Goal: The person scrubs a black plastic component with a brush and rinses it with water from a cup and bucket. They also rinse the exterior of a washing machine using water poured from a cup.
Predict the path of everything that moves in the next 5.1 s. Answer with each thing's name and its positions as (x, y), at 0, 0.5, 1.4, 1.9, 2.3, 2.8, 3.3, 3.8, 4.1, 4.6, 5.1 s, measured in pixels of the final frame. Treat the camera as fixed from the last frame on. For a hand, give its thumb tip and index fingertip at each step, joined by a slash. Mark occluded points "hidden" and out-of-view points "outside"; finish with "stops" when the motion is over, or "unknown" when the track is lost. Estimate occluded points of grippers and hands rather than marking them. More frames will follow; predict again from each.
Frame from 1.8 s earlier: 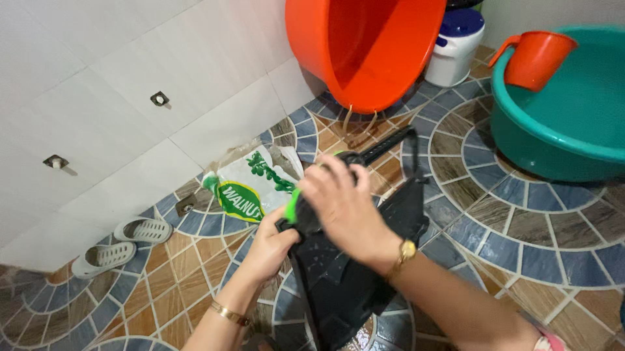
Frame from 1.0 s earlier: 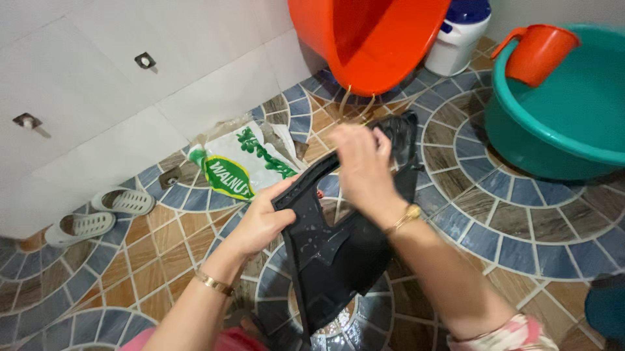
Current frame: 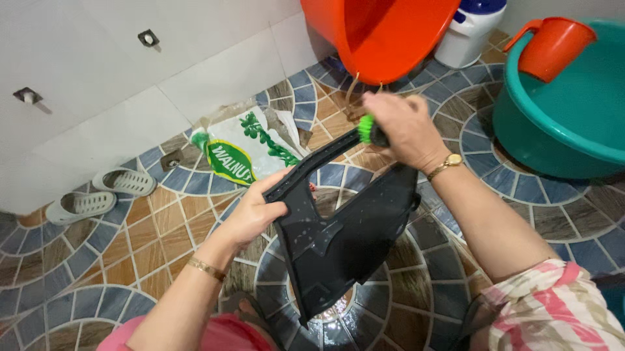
black plastic panel with handle slot: (340, 210) (350, 211) (345, 212) (344, 210) (350, 208) (351, 203) (355, 198) (351, 202) (337, 228) (340, 224) (346, 219)
black scrub brush with green bristles: (379, 130) (331, 167) (381, 143) (422, 139) (377, 141) (347, 159) (326, 173) (440, 144) (369, 142) (344, 124) (390, 109)
left hand: (288, 211)/(308, 177) (287, 214)/(308, 176) (272, 230)/(295, 185) (300, 185)/(288, 182) (307, 185)/(294, 178) (304, 184)/(292, 181) (302, 183)/(291, 179) (291, 193)/(279, 189) (304, 171)/(294, 173) (320, 165)/(309, 152) (329, 159)/(312, 159)
right hand: (371, 151)/(367, 104) (344, 169)/(331, 149) (374, 163)/(373, 130) (439, 118)/(431, 120) (363, 143)/(395, 117) (336, 170)/(359, 140) (313, 190)/(334, 153) (437, 128)/(443, 111) (360, 137)/(381, 97) (323, 152)/(346, 101) (360, 117)/(396, 79)

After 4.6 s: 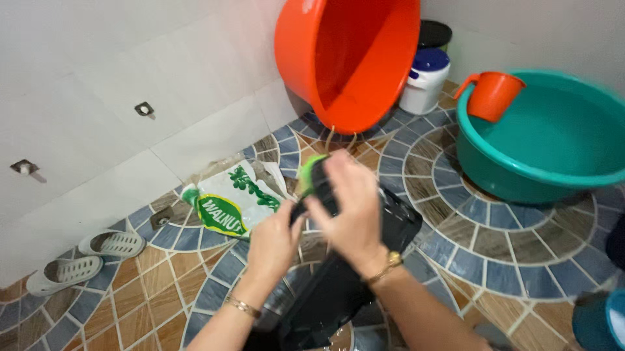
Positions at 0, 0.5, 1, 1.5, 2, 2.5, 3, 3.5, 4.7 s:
black plastic panel with handle slot: (327, 273) (332, 268) (331, 252) (333, 255) (324, 255) (311, 240) (313, 238) (319, 230) (311, 218)
black scrub brush with green bristles: (322, 182) (360, 168) (368, 165) (371, 181) (360, 183) (369, 175) (360, 174) (347, 174) (327, 190)
left hand: (304, 218)/(293, 206) (312, 212)/(297, 212) (296, 211)/(287, 209) (294, 212)/(283, 211) (278, 216)/(268, 215) (261, 205)/(251, 207) (254, 207)/(244, 210) (280, 208)/(276, 211) (277, 186)/(267, 185)
right hand: (306, 207)/(322, 164) (336, 175)/(362, 144) (359, 177)/(373, 136) (364, 197)/(368, 155) (354, 204)/(349, 165) (365, 193)/(365, 159) (358, 197)/(355, 161) (334, 188)/(346, 152) (317, 200)/(330, 172)

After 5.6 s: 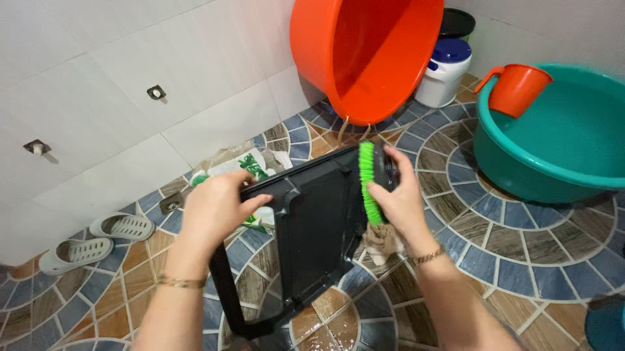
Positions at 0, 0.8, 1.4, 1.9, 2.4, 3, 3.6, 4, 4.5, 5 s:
black plastic panel with handle slot: (303, 234) (302, 233) (308, 233) (300, 244) (296, 250) (318, 230) (328, 226) (335, 220) stops
black scrub brush with green bristles: (378, 180) (381, 173) (338, 185) (346, 186) (354, 166) (356, 145) (348, 137) (362, 137) (368, 139) (357, 144)
left hand: (269, 201)/(252, 189) (275, 200)/(258, 196) (279, 199)/(263, 195) (279, 221)/(260, 207) (303, 198)/(290, 201) (295, 197)/(287, 199) (286, 201)/(281, 199) (296, 213)/(276, 199) (303, 212)/(278, 200) (309, 215)/(286, 198)
right hand: (376, 179)/(386, 150) (380, 204)/(350, 181) (353, 215)/(323, 197) (357, 213)/(328, 189) (349, 184)/(352, 148) (343, 163)/(353, 125) (350, 163)/(350, 127) (363, 169)/(355, 132) (362, 164)/(361, 128) (346, 162)/(352, 124)

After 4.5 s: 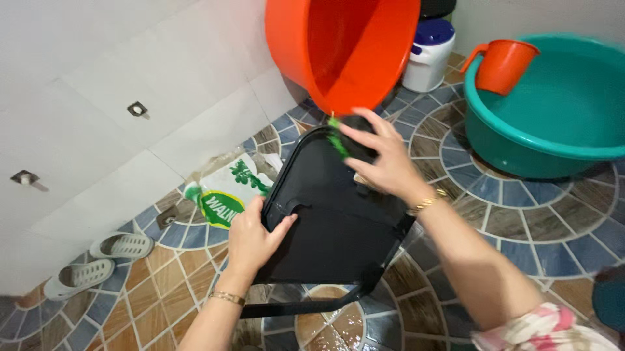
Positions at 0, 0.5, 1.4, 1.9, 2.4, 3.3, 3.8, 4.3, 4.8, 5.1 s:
black plastic panel with handle slot: (327, 222) (328, 226) (319, 275) (323, 245) (324, 241) (316, 241) (305, 238) (309, 232) stops
black scrub brush with green bristles: (353, 139) (341, 146) (324, 195) (369, 174) (393, 165) (337, 178) (419, 167) (382, 167) (358, 168) (348, 174)
left hand: (294, 219)/(268, 209) (301, 221)/(275, 206) (283, 204)/(273, 205) (259, 194)/(252, 203) (260, 196)/(251, 206) (253, 198)/(243, 208) (254, 191)/(241, 201) (272, 179)/(254, 188) (281, 178)/(263, 186) (283, 175)/(264, 185)
right hand: (350, 165)/(344, 129) (332, 166)/(334, 126) (329, 215)/(317, 172) (369, 192)/(359, 151) (376, 190)/(369, 145) (332, 202)/(317, 157) (425, 156)/(409, 158) (388, 194)/(366, 165) (369, 194)/(351, 157) (351, 203)/(337, 167)

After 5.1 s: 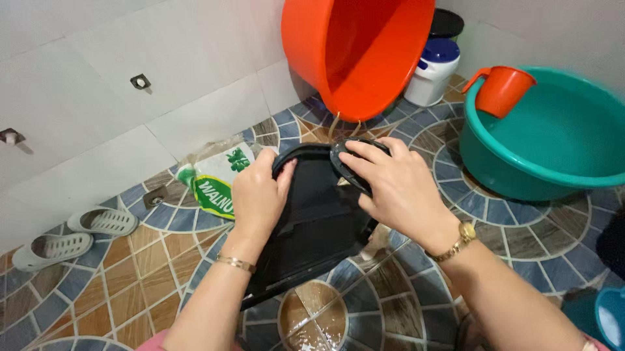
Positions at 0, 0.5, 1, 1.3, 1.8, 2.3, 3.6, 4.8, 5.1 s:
black plastic panel with handle slot: (308, 216) (291, 240) (291, 239) (317, 223) (331, 218) (327, 214) (337, 201) (370, 227) (379, 221)
black scrub brush with green bristles: (356, 164) (374, 176) (386, 178) (392, 157) (381, 134) (368, 138) (390, 132) (419, 209) (363, 240)
left hand: (290, 160)/(270, 168) (254, 200)/(253, 188) (252, 216)/(264, 202) (273, 220)/(285, 204) (280, 220)/(289, 201) (280, 224)/(287, 199) (286, 218)/(292, 198) (379, 295)/(386, 272) (327, 246)/(310, 239)
right hand: (357, 193)/(346, 156) (369, 181)/(383, 150) (378, 179)/(401, 157) (382, 163)/(406, 130) (375, 162)/(384, 121) (360, 169)/(367, 126) (378, 155)/(398, 115) (421, 224)/(418, 198) (363, 257)/(352, 236)

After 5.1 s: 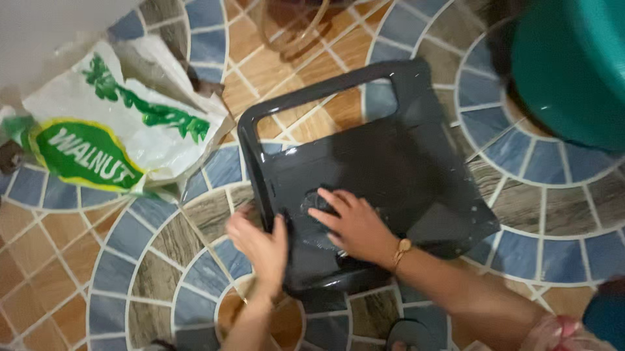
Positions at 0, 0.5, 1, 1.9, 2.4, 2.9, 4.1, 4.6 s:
black plastic panel with handle slot: (359, 175) (365, 171) (366, 174) (358, 168) (368, 180) (365, 171) (347, 189) (351, 185)
black scrub brush with green bristles: (332, 213) (292, 231) (284, 227) (354, 233) (302, 260) (306, 300) (348, 228) (295, 191)
left hand: (277, 219)/(249, 212) (265, 218)/(268, 208) (262, 215)/(268, 209) (252, 209)/(263, 208) (273, 211)/(279, 208) (275, 206)/(265, 210) (266, 206)/(256, 205) (276, 203)/(262, 201)
right hand: (331, 237)/(314, 208) (289, 260)/(274, 228) (283, 251)/(270, 212) (355, 251)/(337, 222) (306, 296)/(291, 254) (319, 338)/(291, 300) (346, 255)/(329, 218) (299, 215)/(278, 186)

